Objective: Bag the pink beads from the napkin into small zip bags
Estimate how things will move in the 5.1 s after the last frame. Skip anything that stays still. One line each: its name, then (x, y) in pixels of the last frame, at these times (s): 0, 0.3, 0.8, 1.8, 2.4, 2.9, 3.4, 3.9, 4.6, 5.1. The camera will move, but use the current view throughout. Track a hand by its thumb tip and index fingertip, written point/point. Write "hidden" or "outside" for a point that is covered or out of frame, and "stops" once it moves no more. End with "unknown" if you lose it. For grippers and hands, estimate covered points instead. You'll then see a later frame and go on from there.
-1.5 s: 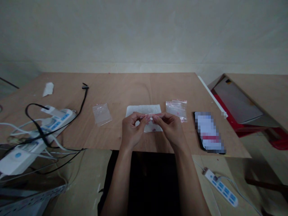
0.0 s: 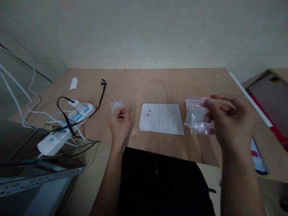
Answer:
small clear zip bag: (117, 106) (117, 105) (132, 106) (143, 118) (129, 127) (127, 129) (135, 123) (139, 121) (150, 125) (158, 120)
pink bead: (147, 115) (147, 115) (147, 115) (147, 115) (147, 115) (147, 113) (148, 111) (144, 109) (148, 134) (163, 127)
left hand: (130, 106)/(129, 108) (126, 104)/(107, 104) (139, 110)/(131, 96) (153, 128)/(147, 109) (143, 131)/(133, 118) (142, 132)/(133, 119) (146, 127)/(138, 115) (149, 124)/(142, 116) (149, 118)/(146, 117) (153, 114)/(151, 117)
right hand: (203, 100)/(209, 98) (206, 99)/(213, 93) (170, 103)/(166, 101) (147, 121)/(142, 123) (152, 112)/(147, 110) (148, 112)/(145, 115) (151, 110)/(150, 114) (145, 110)/(143, 110) (155, 121)/(156, 120) (165, 113)/(169, 99)

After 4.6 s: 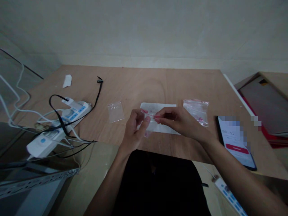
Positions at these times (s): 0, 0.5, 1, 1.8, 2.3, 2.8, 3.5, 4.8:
small clear zip bag: (149, 124) (162, 120) (167, 123) (171, 128) (169, 128) (195, 113) (201, 110) (201, 110)
small clear zip bag: (116, 112) (116, 112) (116, 112) (116, 112) (116, 112) (114, 108) (125, 109) (147, 120)
pink bead: (147, 134) (162, 126) (168, 128) hidden hidden hidden hidden hidden
pink bead: (150, 111) (150, 111) (150, 111) (150, 111) (150, 111) (150, 111) (151, 110) (155, 112)
left hand: (148, 118)/(145, 116) (153, 114)/(150, 117) (156, 115)/(154, 117) (166, 120)/(166, 122) (166, 121)/(167, 123) (123, 107)/(106, 107) (126, 110)/(124, 102) (147, 108)/(151, 114)
right hand: (154, 120)/(155, 120) (164, 113)/(168, 99) (165, 115)/(164, 117) (164, 121)/(164, 123) (168, 123)/(164, 124) (203, 101)/(203, 99) (152, 111)/(148, 112) (157, 114)/(155, 113)

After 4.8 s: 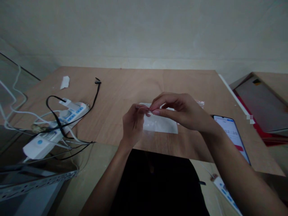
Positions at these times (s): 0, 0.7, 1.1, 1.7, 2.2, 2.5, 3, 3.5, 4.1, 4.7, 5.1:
small clear zip bag: (143, 119) (157, 126) (154, 124) (157, 121) (158, 120) (159, 124) (166, 127) (171, 132) (191, 110) (160, 111) (137, 112)
stack of zip bags with beads: (200, 105) (200, 105) (200, 105) (200, 105) (200, 105) (200, 105) (200, 105) (200, 105) (191, 113) (191, 94) (115, 97)
pink bead: (150, 110) hidden hidden (159, 133) (159, 127) (160, 134) hidden hidden hidden hidden hidden
left hand: (143, 107)/(147, 113) (148, 107)/(152, 113) (143, 105)/(151, 111) (148, 113)/(146, 114) (153, 116)/(151, 115) (156, 117)/(154, 120) (162, 120)/(161, 122) (167, 126)/(169, 129) (144, 117)/(149, 123) (137, 122)/(141, 127) (108, 123)/(115, 129)
right hand: (152, 113)/(151, 113) (157, 116)/(153, 119) (157, 122)/(152, 120) (164, 115)/(162, 105) (168, 113)/(175, 93) (163, 117)/(164, 114) (163, 121)/(162, 122) (165, 127)/(166, 129) (189, 111)/(188, 99) (194, 89)/(201, 87) (123, 94)/(127, 86)

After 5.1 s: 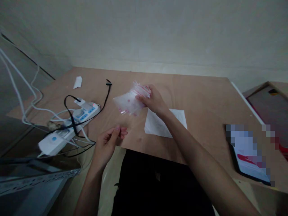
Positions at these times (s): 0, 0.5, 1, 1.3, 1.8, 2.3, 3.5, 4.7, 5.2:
small clear zip bag: (151, 116) (117, 115) (128, 110) (138, 116) (148, 120) (151, 123) (152, 122) (164, 125) (182, 109)
stack of zip bags with beads: (132, 100) (128, 109) stops
left hand: (122, 126)/(126, 132) (124, 115)/(117, 110) (135, 114)/(125, 101) (147, 123)/(137, 103) (145, 113)/(142, 119) (150, 117)/(149, 120) (145, 127)/(142, 134) (159, 113)/(166, 116) (161, 110)/(163, 117)
right hand: (136, 97)/(140, 89) (153, 106)/(152, 100) (158, 116)/(153, 114) (150, 113)/(145, 113) (150, 115)/(144, 118) (153, 119)/(144, 121) (157, 121)/(156, 121) (167, 124)/(165, 126) (178, 117)/(175, 104)

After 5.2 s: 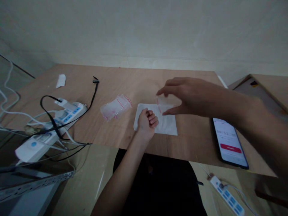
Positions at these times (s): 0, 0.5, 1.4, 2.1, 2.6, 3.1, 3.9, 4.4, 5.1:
small clear zip bag: hidden hidden (122, 103) (135, 114) (157, 124) (164, 122) (159, 118) (172, 113) (181, 109)
small clear zip bag: (166, 104) (179, 110) (181, 107) (194, 113) (194, 113) (194, 113) hidden hidden hidden
left hand: (149, 107)/(151, 114) (159, 109)/(157, 111) (122, 103)/(117, 109) (135, 110)/(127, 118) (155, 120)/(153, 123) (152, 123)/(150, 133) (147, 110)/(154, 111) (154, 115)/(155, 114) (166, 109)/(165, 112)
right hand: (164, 113)/(161, 100) (178, 108)/(182, 102) (179, 108)/(188, 101) (157, 112)/(154, 110) (156, 121)/(151, 124) (157, 135)/(157, 112) (157, 126)/(152, 120) unknown

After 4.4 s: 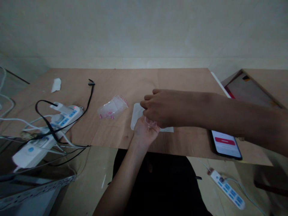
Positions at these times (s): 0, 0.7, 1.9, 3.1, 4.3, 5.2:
small clear zip bag: hidden hidden (119, 106) (154, 114) (151, 115) (176, 107)
small clear zip bag: (166, 110) (176, 107) (177, 106) (187, 111) (187, 111) hidden
left hand: (150, 113)/(150, 112) (161, 107)/(161, 110) (117, 99)/(117, 103) (147, 111)/(145, 121) (150, 109)/(153, 106) (163, 106)/(158, 108)

